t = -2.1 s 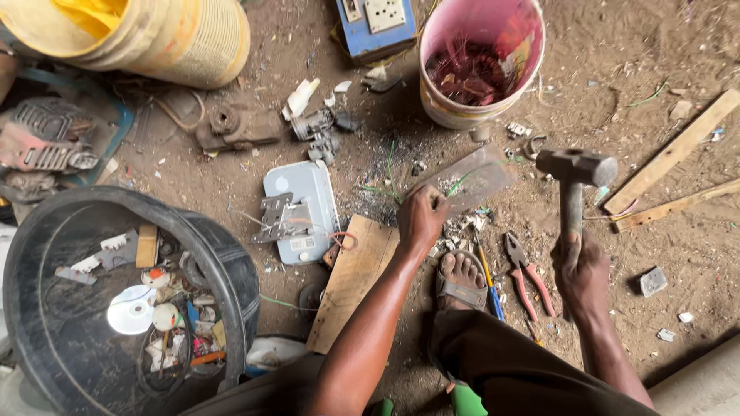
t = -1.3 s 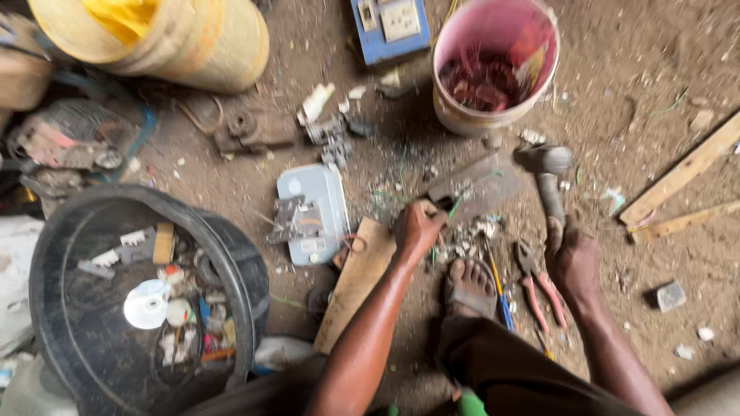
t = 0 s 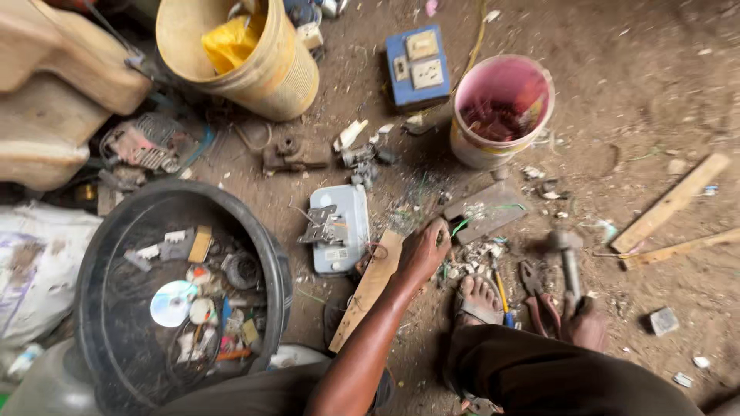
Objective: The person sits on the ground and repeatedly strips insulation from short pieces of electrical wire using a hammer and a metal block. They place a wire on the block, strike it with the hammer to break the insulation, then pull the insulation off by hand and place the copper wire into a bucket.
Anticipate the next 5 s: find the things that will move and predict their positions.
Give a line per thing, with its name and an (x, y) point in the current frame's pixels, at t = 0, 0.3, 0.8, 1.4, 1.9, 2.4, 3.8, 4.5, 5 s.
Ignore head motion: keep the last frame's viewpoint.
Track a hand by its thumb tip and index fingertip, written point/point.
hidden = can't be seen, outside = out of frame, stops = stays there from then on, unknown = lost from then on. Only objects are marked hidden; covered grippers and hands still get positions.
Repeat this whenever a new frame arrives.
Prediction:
small steel sledge hammer: (569, 261) (557, 274) stops
red-handled pliers: (538, 297) (538, 297) (538, 297) (538, 297) (538, 297) (538, 297) (538, 297) (561, 304) (531, 287)
short green insulated wire: (462, 225) (491, 254) (494, 300) (525, 309) (537, 299) (536, 349) (480, 270) (498, 244) (489, 233)
left hand: (447, 240)/(441, 235) (480, 257)/(471, 242) (510, 326)/(507, 312) (520, 310)/(511, 283) (539, 316)/(532, 318) (537, 375)/(533, 351) (471, 266)/(472, 275) (508, 279)/(495, 270) (500, 259)/(484, 263)
right hand: (565, 294)/(580, 291) (570, 269)/(561, 239) (525, 299)/(511, 283) (538, 317)/(527, 310) (620, 264)/(601, 261) (541, 351)/(527, 336) (629, 281)/(634, 278) (552, 335)/(549, 329) (533, 344)/(525, 334)

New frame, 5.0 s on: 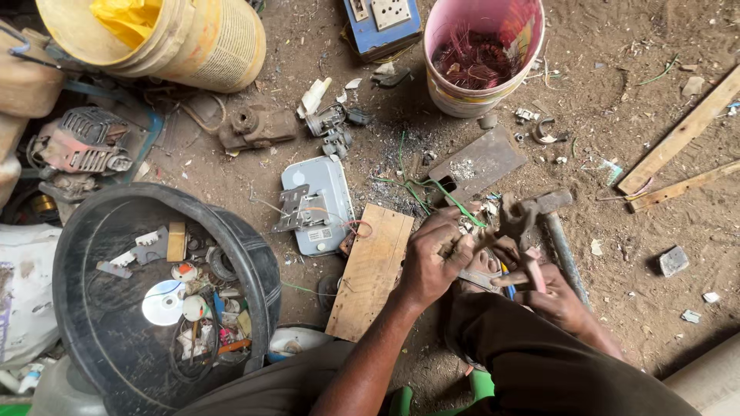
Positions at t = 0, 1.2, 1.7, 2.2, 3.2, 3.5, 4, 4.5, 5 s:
red-handled pliers: (523, 246) (516, 255) (655, 211) outside (536, 255) (534, 255) (540, 247) stops
short green insulated wire: (465, 213) (477, 237) hidden hidden (479, 284) stops
left hand: (478, 245)/(463, 245) (480, 251)/(476, 256) (474, 297)/(471, 308) (487, 323)/(470, 324) (476, 293)/(464, 304) (480, 292)/(460, 297) (482, 296)/(457, 308) (476, 296)/(462, 299) (478, 300)/(452, 308)
right hand: (527, 303)/(519, 292) (525, 267)/(514, 252) (631, 219)/(623, 227) outside/(724, 219) (529, 292)/(515, 272) (529, 299)/(513, 276) (542, 288)/(517, 272) (539, 283)/(519, 262) (528, 272)/(525, 287)

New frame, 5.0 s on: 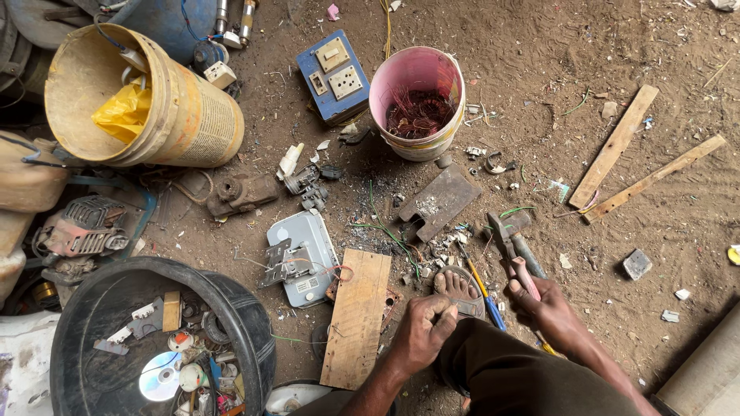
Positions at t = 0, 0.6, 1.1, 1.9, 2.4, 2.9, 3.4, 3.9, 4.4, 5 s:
red-handled pliers: (513, 258) (581, 230) (560, 252) stops
short green insulated wire: (458, 302) (420, 297) (409, 279) (432, 154) (444, 84) hidden hidden hidden hidden hidden
green wire with exposed copper strands: (399, 242) (399, 242) (399, 242) (399, 242) (399, 242) (399, 242) (411, 253) outside outside outside
left hand: (456, 316)/(438, 328) (404, 317)/(400, 329) (399, 287)/(416, 292) (239, 250)/(256, 236) (457, 84)/(438, 87) (364, 143)/(339, 128) (417, 269)/(403, 240) (390, 413)/(410, 383) outside outside
right hand: (509, 287)/(510, 302) (579, 254)/(591, 248) (487, 279)/(478, 264) (552, 324)/(550, 315) (519, 287)/(517, 278) (448, 262)/(447, 257) (446, 261)/(449, 253) (479, 372)/(486, 354) outside outside/(430, 409)

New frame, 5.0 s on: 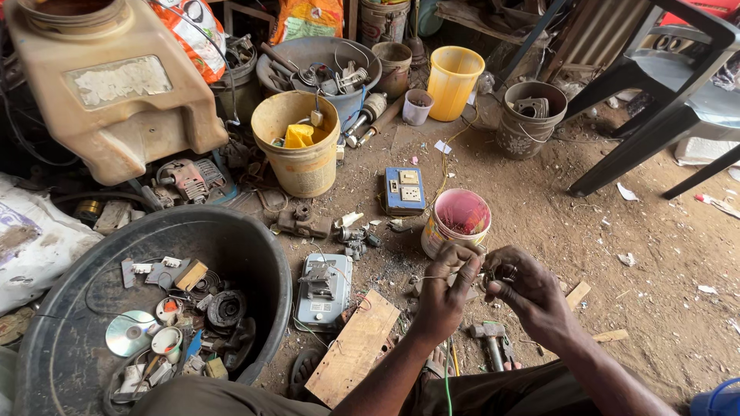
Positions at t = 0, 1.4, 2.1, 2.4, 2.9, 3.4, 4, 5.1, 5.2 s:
green wire with exposed copper strands: (468, 289) (469, 297) (472, 303) (481, 304) (489, 297) (476, 264) (478, 283) (493, 271) (495, 277)
left hand: (478, 260)/(479, 272) (489, 283)/(479, 280) (481, 282)/(483, 282) (473, 286)/(492, 275) (478, 287)/(480, 288) (471, 274)/(465, 266) (471, 280)/(469, 282) (489, 282)/(442, 244) (499, 292)/(495, 287)
right hand: (491, 285)/(485, 266) (491, 298)/(487, 277) (503, 301)/(499, 295) (510, 294)/(506, 293) (502, 297)/(496, 274) (496, 299)/(494, 296) (492, 328)/(479, 308) (504, 288)/(500, 288) (505, 288)/(500, 289)

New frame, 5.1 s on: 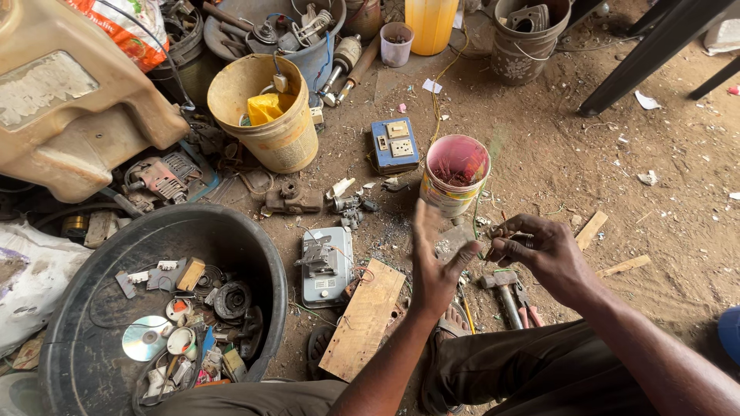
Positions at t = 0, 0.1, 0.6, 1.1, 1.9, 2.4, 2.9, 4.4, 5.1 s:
small steel sledge hammer: (504, 294) (504, 294) (504, 294) (504, 294) (498, 306) (491, 280) (467, 248) (482, 254) (474, 250)
green wire with exposed copper strands: (481, 231) (483, 238) (449, 232) (438, 279) (432, 269) (435, 270) (432, 271) (440, 275) (438, 277)
left hand: (477, 244)/(423, 206) (491, 251)/(489, 243) (469, 248)/(476, 246) (448, 288)/(441, 279) (438, 274)/(429, 270) (438, 274)/(437, 280) (438, 281)/(439, 280) (436, 279)/(439, 285) (442, 280)/(435, 286)
right hand: (499, 244)/(494, 243) (499, 243)/(495, 244) (506, 233)/(489, 237) (469, 279)/(465, 290) (504, 365)/(521, 351) (507, 338)/(508, 342) (490, 301)/(491, 318) (493, 302)/(497, 314) (496, 302)/(498, 324)

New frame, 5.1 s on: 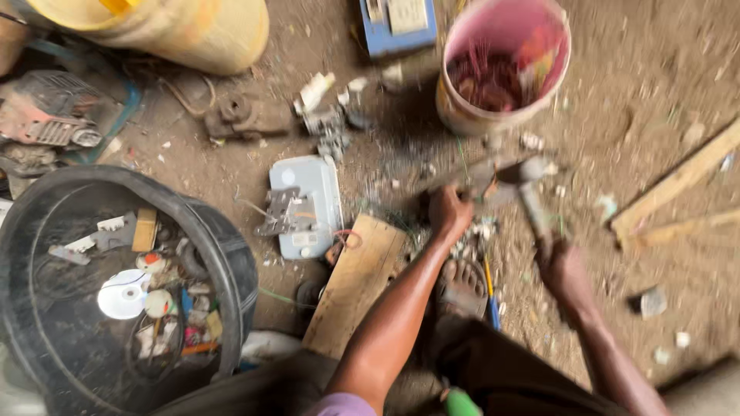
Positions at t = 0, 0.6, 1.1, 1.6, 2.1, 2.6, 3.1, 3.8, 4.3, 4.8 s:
small steel sledge hammer: (530, 194) (564, 213) (549, 216) (508, 205) (514, 187) (530, 198) (546, 217) (517, 209) (525, 199) (554, 209)
green wire with exposed copper strands: (468, 185) (473, 196) (470, 190) (464, 187) (464, 201) (465, 200) (466, 184) (466, 184) (470, 175) (472, 182)
left hand: (473, 190)/(463, 195) (471, 198)/(470, 203) (467, 195)/(462, 194) (467, 196)/(462, 199) (463, 203)/(463, 206) (463, 202)/(462, 203) (464, 191)/(462, 191) (463, 185)/(466, 189) stops
right hand: (545, 236)/(541, 257) (556, 250)/(555, 245) (541, 239)/(540, 242) (531, 234)/(533, 240) (532, 222)/(534, 231) (543, 239)/(541, 250) (545, 259)/(547, 249) (537, 240)/(542, 249) (543, 247)/(548, 242) (550, 253)/(549, 255)

